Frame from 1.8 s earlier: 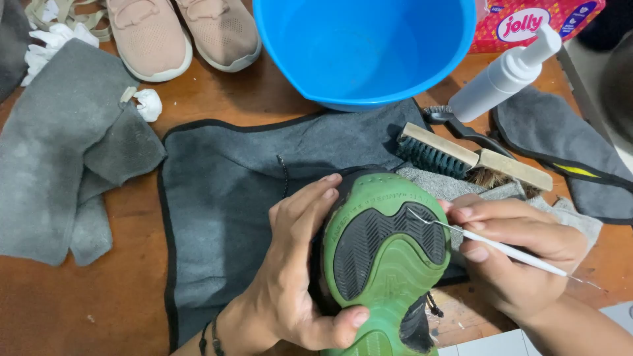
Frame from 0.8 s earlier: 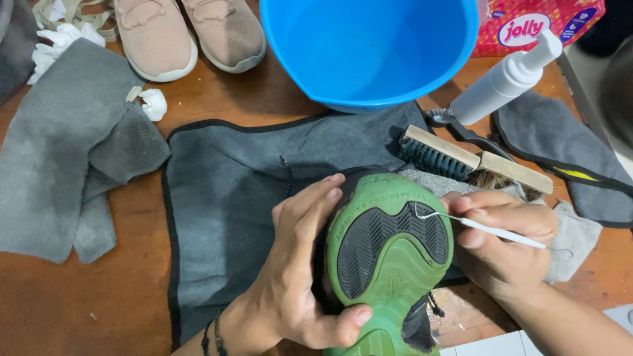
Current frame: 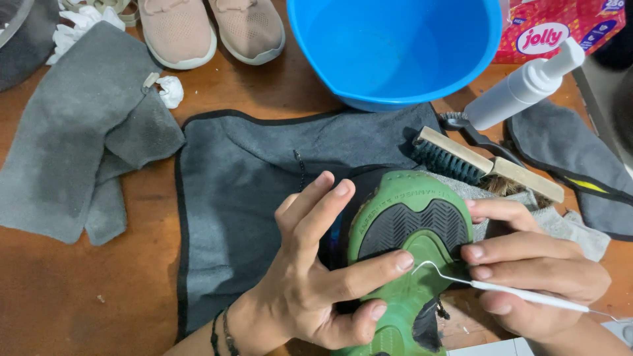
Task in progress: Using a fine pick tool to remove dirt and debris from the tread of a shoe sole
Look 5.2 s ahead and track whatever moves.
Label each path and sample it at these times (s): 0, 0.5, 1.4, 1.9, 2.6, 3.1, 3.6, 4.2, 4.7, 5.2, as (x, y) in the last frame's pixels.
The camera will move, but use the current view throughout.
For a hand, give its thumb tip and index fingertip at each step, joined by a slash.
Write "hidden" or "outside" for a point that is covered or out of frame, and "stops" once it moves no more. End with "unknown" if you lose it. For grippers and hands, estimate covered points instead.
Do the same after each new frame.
white-handled metal pick tool: (524, 295) (516, 305) (541, 254) (535, 242) (530, 246) (530, 254) (530, 260) (534, 267) (534, 266) (539, 263)
left hand: (376, 310)/(404, 260) (376, 311)/(406, 259) (378, 305)/(378, 228) stops
right hand: (493, 300)/(476, 276) (471, 303)/(470, 290) (499, 247)/(501, 233) (505, 242)/(498, 223) (497, 244)/(495, 225) (492, 251)/(496, 234) (490, 253)/(491, 238) (492, 256)/(494, 237) (488, 247)/(497, 235) (501, 254)/(499, 237)

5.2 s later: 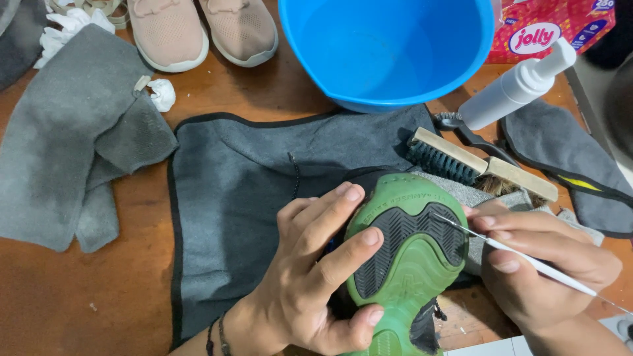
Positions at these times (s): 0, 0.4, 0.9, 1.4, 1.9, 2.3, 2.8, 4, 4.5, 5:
white-handled metal pick tool: (534, 264) (535, 262) (527, 238) (531, 233) (528, 232) (527, 237) (532, 235) (515, 311) (530, 298) (529, 289)
left hand: (375, 311)/(376, 234) (375, 311)/(374, 235) (374, 309)/(373, 233) (374, 310)/(374, 235) (375, 311)/(374, 235) (376, 310)/(374, 233) (375, 310)/(374, 233) (373, 312)/(400, 261) (374, 312)/(393, 262) (375, 312)/(367, 235)
right hand: (497, 255)/(495, 238) (496, 251)/(496, 236) (490, 240)/(489, 220) (512, 238)/(497, 222) (500, 235)/(493, 215) (493, 243)/(498, 216) (510, 237)/(495, 217) (502, 342)/(467, 298) (502, 296)/(493, 266) (493, 285)/(482, 259)

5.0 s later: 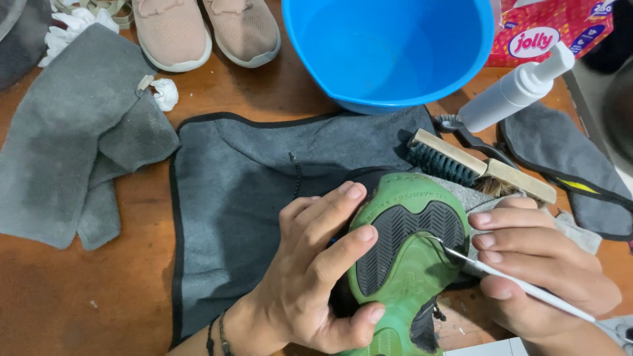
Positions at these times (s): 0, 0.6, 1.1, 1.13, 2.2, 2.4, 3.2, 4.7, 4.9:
white-handled metal pick tool: (528, 288) (519, 290) (513, 296) (514, 294) (509, 293) (512, 292) (530, 284) (523, 289) (510, 286)
right hand: (493, 284)/(481, 258) (479, 279)/(478, 260) (480, 289)/(475, 266) (481, 288)/(476, 264) (468, 282)/(474, 258) (475, 279)/(474, 260) (496, 272)/(490, 251) (489, 279)/(482, 257) (470, 281)/(473, 253)

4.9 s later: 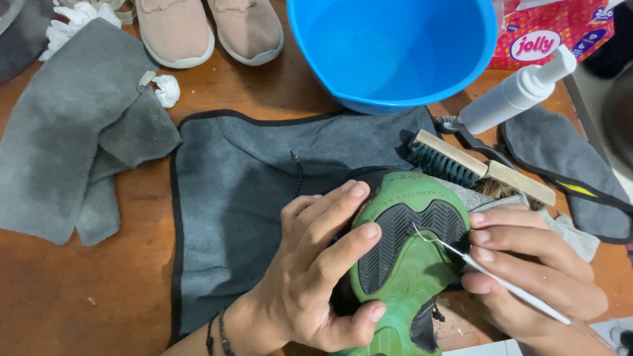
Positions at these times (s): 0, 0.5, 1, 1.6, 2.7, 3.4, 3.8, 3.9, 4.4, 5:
black sneaker with green sole: (405, 265) (406, 265) (408, 265) (407, 264) (406, 266) (408, 264) (410, 263) (411, 263) (417, 262) (423, 257)
white-handled metal pick tool: (510, 287) (518, 284) (520, 285) (509, 284) (502, 272) (452, 351) (533, 320) (606, 239) (612, 232) outside
left hand: (379, 305)/(372, 229) (377, 305)/(373, 228) (380, 305)/(373, 230) (379, 305)/(373, 230) (379, 307)/(375, 228) (376, 308)/(414, 269) (379, 309)/(416, 268) (378, 309)/(417, 266) (384, 305)/(408, 262) (391, 298)/(410, 261)
right hand: (471, 281)/(474, 253) (482, 276)/(482, 248) (486, 274)/(479, 250) (474, 274)/(473, 249) (491, 280)/(475, 244) (467, 349)/(439, 338) (550, 335)/(528, 300) (632, 277)/(604, 249) (582, 250)/(562, 250) (604, 254)/(597, 227)

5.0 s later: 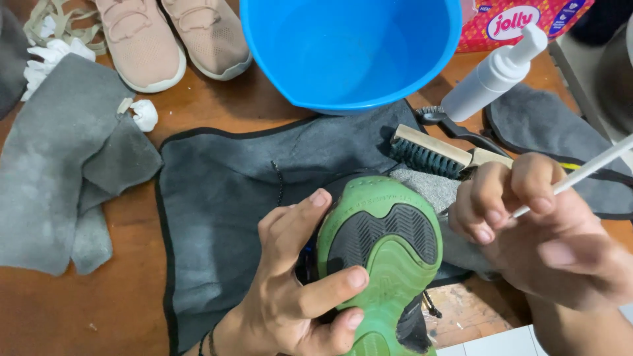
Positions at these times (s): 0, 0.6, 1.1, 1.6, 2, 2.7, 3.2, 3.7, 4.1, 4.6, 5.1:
white-handled metal pick tool: (574, 178) (564, 175) (552, 188) (558, 190) (551, 187) (544, 185) stops
right hand: (550, 249)/(543, 221) (510, 240)/(506, 227) (478, 237)/(506, 212) (482, 233)/(520, 213) (481, 229)/(517, 211) (481, 219)/(512, 202) stops

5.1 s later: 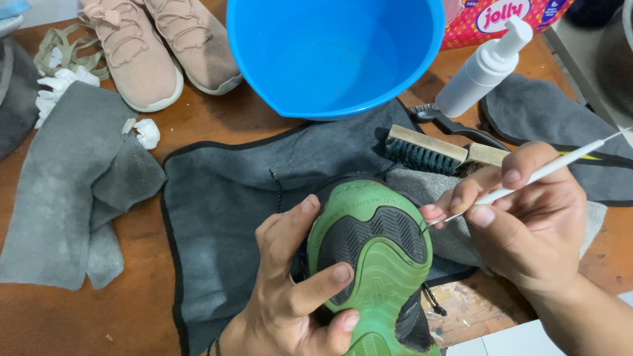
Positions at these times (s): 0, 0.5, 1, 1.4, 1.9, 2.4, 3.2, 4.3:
white-handled metal pick tool: (538, 175) (538, 175) (556, 177) (549, 211) (542, 214) (544, 220) stops
right hand: (476, 211)/(506, 192) (476, 210)/(505, 193) (502, 207)/(530, 186) (489, 243)/(519, 220) (480, 241)/(514, 221) (482, 243)/(516, 226) (481, 244)/(518, 231) (482, 245)/(521, 229)

